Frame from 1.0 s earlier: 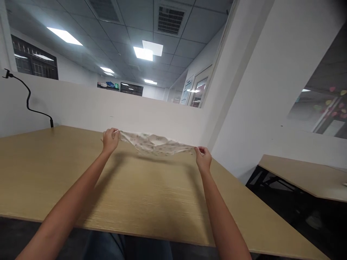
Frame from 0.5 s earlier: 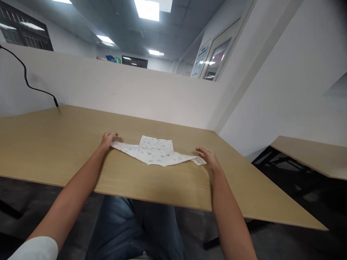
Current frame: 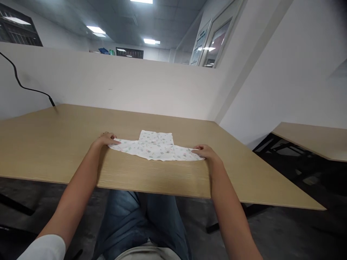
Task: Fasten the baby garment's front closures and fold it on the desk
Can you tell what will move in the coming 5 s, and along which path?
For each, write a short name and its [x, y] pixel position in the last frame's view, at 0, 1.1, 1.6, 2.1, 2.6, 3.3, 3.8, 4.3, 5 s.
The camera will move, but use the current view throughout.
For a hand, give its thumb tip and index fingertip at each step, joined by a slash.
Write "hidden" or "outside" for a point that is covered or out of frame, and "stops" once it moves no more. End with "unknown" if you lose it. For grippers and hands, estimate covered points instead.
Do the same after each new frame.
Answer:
white patterned baby shirt: [156, 147] [157, 147] [158, 150] [158, 150] [159, 150] [153, 159] [153, 155] [157, 144] [157, 145]
right hand: [192, 151]/[195, 151] [165, 140]/[163, 139] [173, 140]/[172, 139] [173, 142]/[174, 142] [172, 138]/[173, 137] [173, 138]/[171, 141] [166, 148]/[166, 148] [172, 149]/[170, 149] [168, 141]/[171, 151]

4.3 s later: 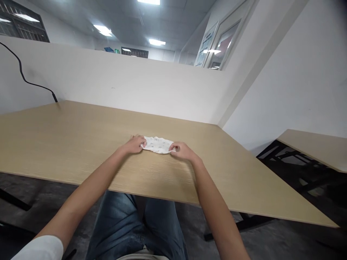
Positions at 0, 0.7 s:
left hand: [142, 147]/[145, 147] [148, 142]/[145, 149]
right hand: [173, 152]/[171, 152] [169, 143]/[172, 153]

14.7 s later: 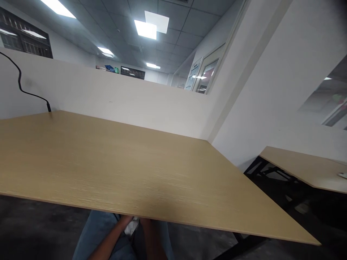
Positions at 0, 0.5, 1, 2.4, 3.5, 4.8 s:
white patterned baby shirt: hidden [136, 224] [139, 237] [154, 249] [151, 170] [150, 168]

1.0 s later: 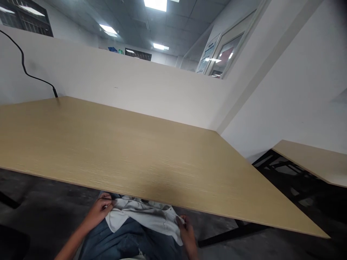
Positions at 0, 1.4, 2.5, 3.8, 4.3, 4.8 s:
white patterned baby shirt: [144, 215] [160, 229] [156, 158] stops
left hand: [115, 202]/[109, 214] [116, 209]/[110, 206] [136, 140]/[132, 142] [132, 139]/[130, 141] [134, 140]/[132, 143] [134, 140]/[132, 143]
right hand: [179, 218]/[179, 218] [213, 211]/[207, 208] [182, 147]/[186, 153] [185, 149]/[185, 153] stops

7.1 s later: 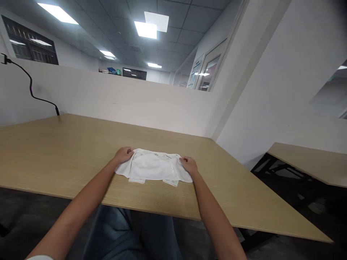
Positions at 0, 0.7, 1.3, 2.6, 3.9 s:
left hand: [133, 152]/[132, 154] [147, 142]/[145, 145] [135, 150]/[134, 153] [135, 149]/[133, 151] [126, 148]/[127, 151]
right hand: [181, 158]/[182, 163] [186, 155]/[187, 162] [178, 149]/[177, 153] [182, 162]/[179, 155] [190, 161]/[193, 160]

